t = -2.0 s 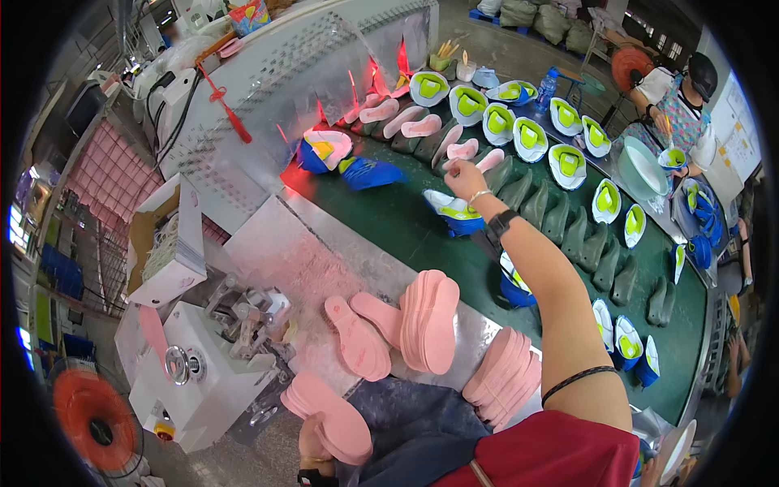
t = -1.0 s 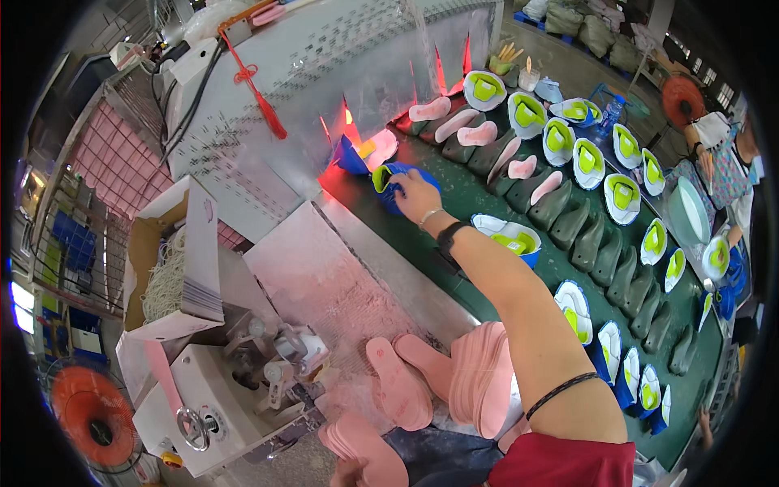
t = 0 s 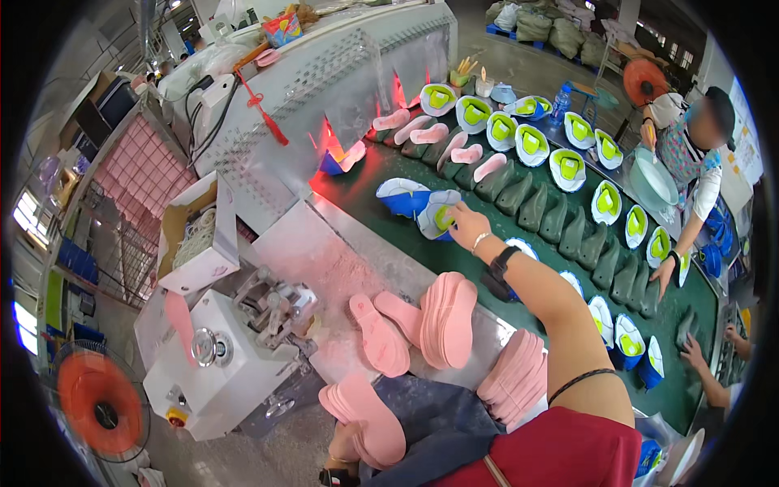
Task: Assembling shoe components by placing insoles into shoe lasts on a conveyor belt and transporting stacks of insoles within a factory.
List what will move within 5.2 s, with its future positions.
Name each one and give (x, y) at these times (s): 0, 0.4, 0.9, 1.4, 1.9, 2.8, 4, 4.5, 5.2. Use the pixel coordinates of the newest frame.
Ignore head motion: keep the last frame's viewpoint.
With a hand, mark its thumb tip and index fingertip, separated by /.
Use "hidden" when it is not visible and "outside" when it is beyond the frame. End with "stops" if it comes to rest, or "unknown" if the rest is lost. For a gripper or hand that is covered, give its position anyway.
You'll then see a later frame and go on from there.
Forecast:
stack of pink insoles: (365, 419) (366, 428) (356, 422) (357, 421) (359, 443) (372, 414) (367, 453) (364, 442) (369, 438)
blue shoe upper: (439, 217) (471, 217) stops
pink insole: hidden hidden hidden (360, 408) (318, 295) (525, 180) (513, 168) stops
pink insole: hidden hidden hidden hidden hidden hidden (320, 311) (378, 224) (529, 190)
left hand: (362, 422)/(362, 402) (362, 434)/(362, 410) (353, 428)/(352, 404) (347, 413)/(355, 398) (354, 442)/(367, 425) (360, 410)/(375, 405) (364, 454)/(375, 435) (355, 439)/(365, 431) (360, 436)/(370, 424)
right hand: (455, 226)/(452, 215) (468, 238)/(467, 232) (373, 344)/(373, 337) (364, 384)/(369, 377) (329, 296)/(340, 290) (506, 195)/(508, 198) (357, 303)/(356, 272) (363, 241)/(367, 246) (428, 258)/(426, 258)

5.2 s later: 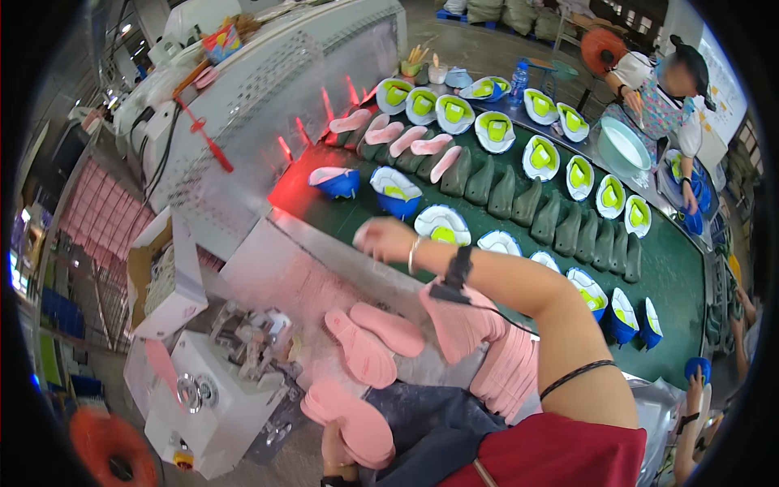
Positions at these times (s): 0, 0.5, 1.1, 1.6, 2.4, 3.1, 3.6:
stack of pink insoles: (349, 421) (360, 444) (348, 454) (359, 440) (372, 438) (387, 440) (364, 451)
pink insole: hidden (320, 352) (287, 302) (458, 183) (472, 158) stops
pink insole: hidden hidden hidden hidden hidden (387, 429) (352, 372)
tall stack of pink insoles: (460, 321) (460, 321) (460, 321) (460, 321) (476, 332) (476, 354) (493, 353)
left hand: (340, 420)/(348, 408) (354, 436)/(364, 424) (337, 458)/(344, 447) (347, 437)/(356, 426) (362, 436)/(369, 427) (379, 440)/(384, 430) (358, 443)/(366, 429)
right hand: (365, 246)/(365, 245) (324, 330)/(328, 323) (286, 299)/(292, 295) (427, 214)/(434, 205) (448, 294)/(456, 280) (453, 328)/(458, 306) (347, 360)/(355, 355)

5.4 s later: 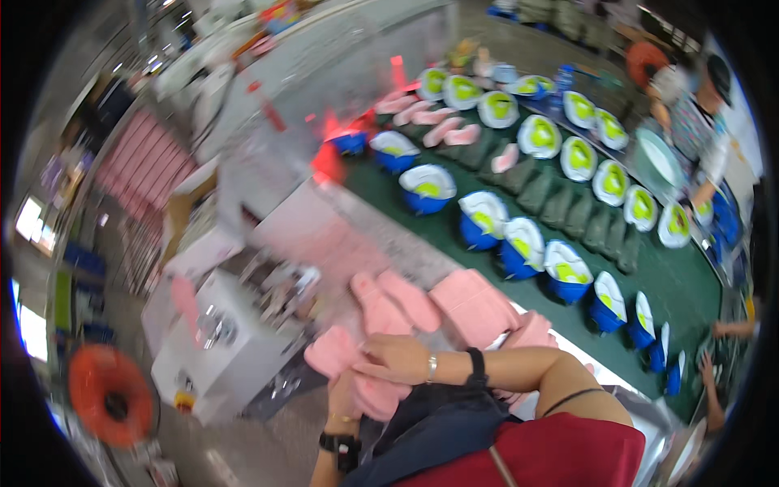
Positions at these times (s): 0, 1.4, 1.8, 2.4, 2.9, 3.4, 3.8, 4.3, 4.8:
stack of pink insoles: (362, 379) (364, 391) (371, 378) (354, 393) (362, 416) (363, 406) (374, 395) (374, 401) (368, 424)
pink insole: (357, 364) (405, 181) (501, 136) (491, 129) stops
pink insole: hidden hidden hidden (363, 351) (316, 273) (361, 198) (552, 165) (539, 159) (539, 159)
pink insole: hidden hidden hidden hidden hidden hidden hidden (381, 382) (331, 255)
left hand: (355, 378)/(357, 362) (360, 389)/(368, 382) (359, 381)/(372, 378) (348, 383)/(357, 372) (357, 416)/(369, 395) (358, 402)/(369, 392) (365, 397)/(371, 378) (366, 398)/(371, 391) (361, 423)/(372, 414)
right hand: (367, 364)/(368, 358) (400, 194)/(408, 191) (479, 152)/(487, 145) (375, 342)/(378, 331) (352, 267)/(354, 252) (366, 210)/(370, 211) (522, 182)/(527, 174) (386, 374)/(398, 369) (354, 274)/(362, 262)

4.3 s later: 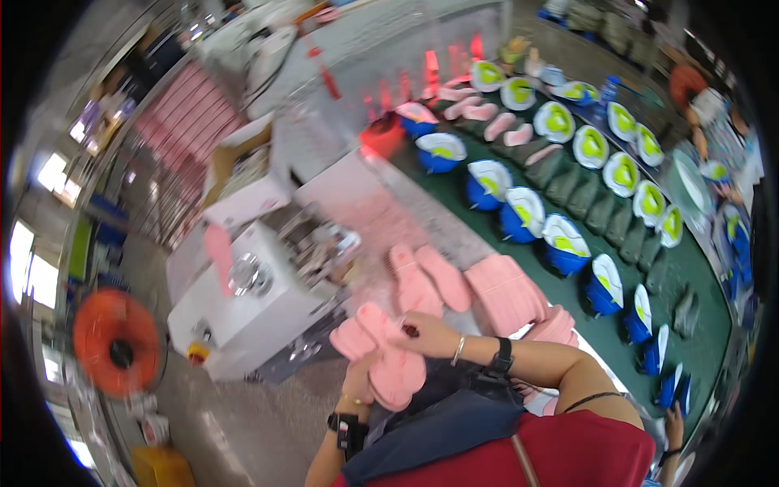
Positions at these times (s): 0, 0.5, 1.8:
stack of pink insoles: (381, 363) (373, 385) (378, 376)
pink insole: (389, 342) (355, 227) (553, 153)
left hand: (374, 358)/(380, 353) (367, 383)/(378, 375) (360, 374)/(387, 378)
right hand: (395, 332)/(406, 331) (374, 244)/(382, 235) (543, 168)/(548, 167)

